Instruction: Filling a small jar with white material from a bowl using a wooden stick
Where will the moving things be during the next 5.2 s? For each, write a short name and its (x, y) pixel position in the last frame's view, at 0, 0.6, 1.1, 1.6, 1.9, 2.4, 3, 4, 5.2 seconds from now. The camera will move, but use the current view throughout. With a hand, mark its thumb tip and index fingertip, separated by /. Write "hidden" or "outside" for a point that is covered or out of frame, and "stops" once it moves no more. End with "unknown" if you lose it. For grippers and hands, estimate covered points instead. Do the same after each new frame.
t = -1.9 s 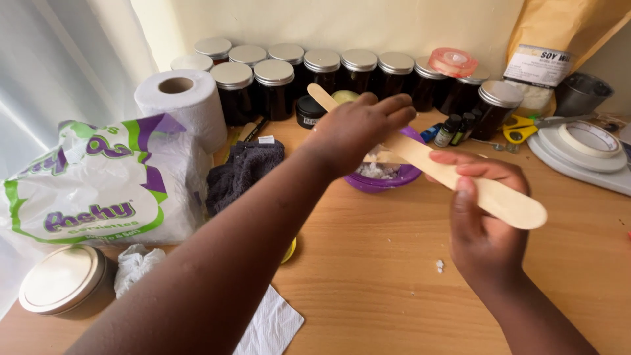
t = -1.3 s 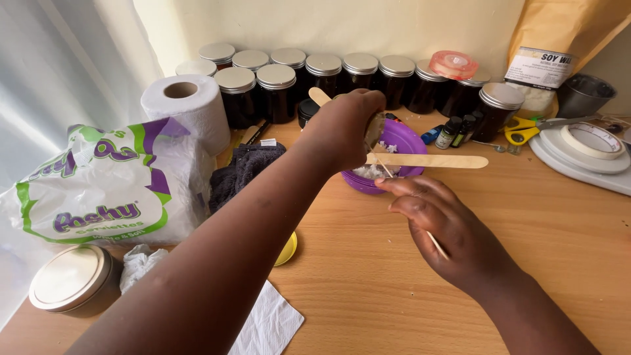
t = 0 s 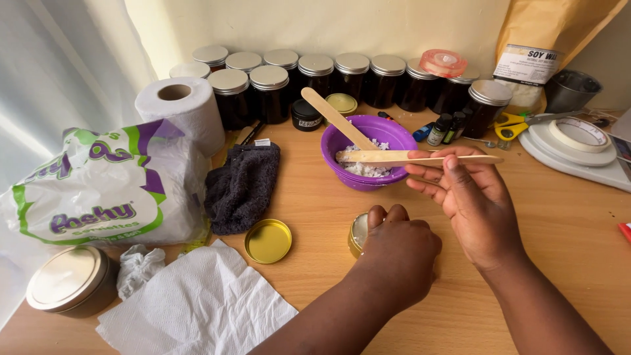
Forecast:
wide wooden craft stick: (424, 160) (434, 159) (436, 159) (361, 158) (316, 157) (320, 168) (314, 164) (319, 158) (306, 166)
wide wooden craft stick: (399, 156) (399, 156) (399, 156) (399, 156) (411, 155) (422, 162) (400, 179) (434, 161) (413, 174)
left hand: (431, 271)/(424, 262) (366, 173)/(376, 188) (360, 157)/(357, 156) (387, 158)/(386, 156) (349, 153)/(343, 158) (330, 157)/(332, 148) (303, 151)/(326, 150) (307, 143)/(324, 141) (301, 166)/(306, 167)
right hand: (452, 161)/(434, 161) (457, 159)/(437, 159) (462, 157)/(443, 158) (428, 203)/(450, 142) (441, 147)/(446, 157) (432, 166)/(427, 161) (403, 190)/(387, 167) (443, 170)/(433, 149) (413, 181)/(404, 164)

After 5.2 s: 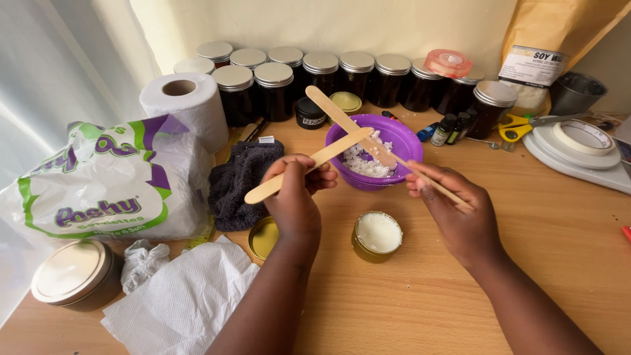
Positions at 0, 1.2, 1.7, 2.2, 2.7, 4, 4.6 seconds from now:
wide wooden craft stick: (311, 165) (332, 167) (335, 171) (327, 171) (356, 180) (332, 177) (329, 167)
wide wooden craft stick: (419, 175) (448, 171) (453, 171) (464, 161) (450, 170) (432, 174) (448, 166)
left hand: (306, 164)/(311, 166) (326, 143)/(343, 160) (334, 150)/(348, 173) (324, 148)/(338, 172) (376, 166)/(370, 185) (325, 157)/(338, 158) (334, 151)/(335, 149)
right hand: (417, 182)/(409, 165) (452, 169)/(447, 171) (460, 172)/(455, 171) (510, 145)/(480, 161) (485, 164)/(452, 162) (437, 178)/(429, 164) (453, 170)/(447, 155)

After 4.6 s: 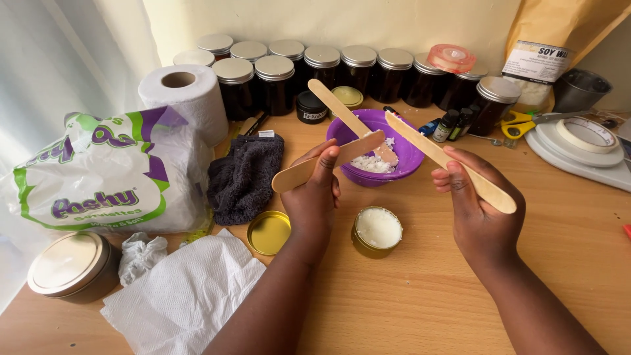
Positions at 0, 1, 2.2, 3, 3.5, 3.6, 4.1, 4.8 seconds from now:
small gold tin of white wax: (378, 232) (378, 232) (378, 232) (378, 232) (394, 234) stops
wide wooden craft stick: (329, 161) (319, 164) (323, 138) (527, 160) (482, 186) (482, 186) (492, 188) (495, 183)
wide wooden craft stick: (450, 162) (430, 172) (411, 152) stops
left hand: (334, 144)/(335, 143) (318, 169)/(329, 166) (343, 172)/(334, 133) (403, 237)/(374, 199) (400, 263)/(383, 190) (410, 268)/(384, 189) (404, 260)/(380, 196) (410, 263)/(386, 213)
right hand: (455, 166)/(448, 150) (431, 174)/(423, 158) (447, 168)/(429, 190) (599, 162)/(584, 151) (544, 160)/(510, 157) (541, 163)/(510, 157) (570, 145)/(554, 134) (535, 145)/(528, 141)

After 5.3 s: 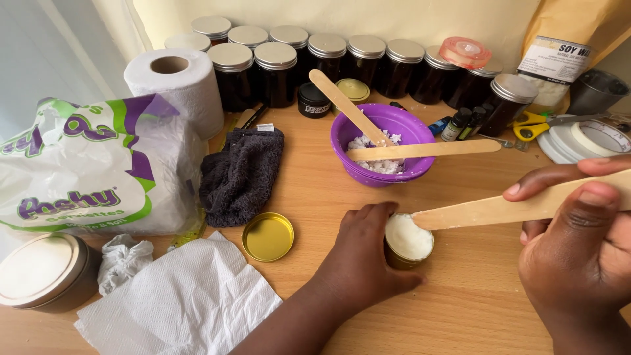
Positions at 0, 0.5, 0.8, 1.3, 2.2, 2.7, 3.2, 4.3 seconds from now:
wide wooden craft stick: (527, 204) (529, 208) (528, 209) (513, 198) (529, 196) (508, 198) (501, 195) (526, 200)
left hand: (421, 282)/(394, 207) (417, 286)/(394, 215) (413, 279)/(398, 228) (411, 278)/(402, 232) (407, 270)/(397, 215) (406, 276)/(403, 226) (398, 273)/(399, 204) (410, 272)/(398, 222)
right hand: (609, 187)/(582, 175) (614, 176)/(552, 204) (591, 183)/(568, 181) (565, 164)/(554, 167) (599, 162)/(569, 162) (556, 163)/(563, 167) (559, 152)/(551, 153) (616, 168)/(593, 151)

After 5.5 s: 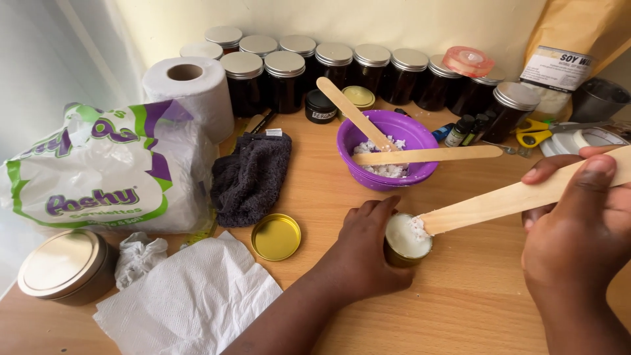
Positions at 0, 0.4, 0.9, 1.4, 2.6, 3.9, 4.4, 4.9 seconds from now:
wide wooden craft stick: (527, 193) (520, 201) (489, 199) (526, 200) (477, 204) (519, 192) (523, 205) (486, 203)
left hand: (409, 273)/(398, 199) (415, 273)/(402, 224) (398, 263)/(399, 194) (416, 273)/(402, 223) (407, 267)/(407, 221) (415, 267)/(402, 206) (421, 273)/(407, 222) (415, 274)/(408, 207)
right hand: (605, 162)/(583, 156) (561, 170)/(557, 174) (538, 164)/(532, 164) (565, 170)/(573, 174) (524, 176)/(514, 175) (582, 154)/(571, 158) (553, 183)/(552, 179) (533, 175)/(529, 173)

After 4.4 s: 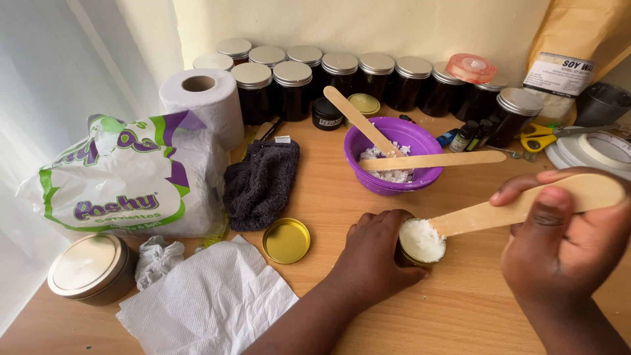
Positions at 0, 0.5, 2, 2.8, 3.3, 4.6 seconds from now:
wide wooden craft stick: (525, 208) (491, 207) (531, 204) (511, 197) (470, 167) (472, 170)
wide wooden craft stick: (432, 161) (432, 161) (432, 161) (432, 161) (432, 161) (339, 184)
left hand: (427, 275)/(413, 225) (421, 276)/(413, 211) (412, 268)/(412, 217) (422, 277)/(408, 209) (412, 214)/(391, 202) (326, 178)/(343, 167)
right hand: (553, 187)/(553, 184) (537, 179)/(533, 178) (569, 179)/(573, 178) (561, 178)/(563, 176) (501, 173)/(506, 164) (491, 173)/(491, 171)

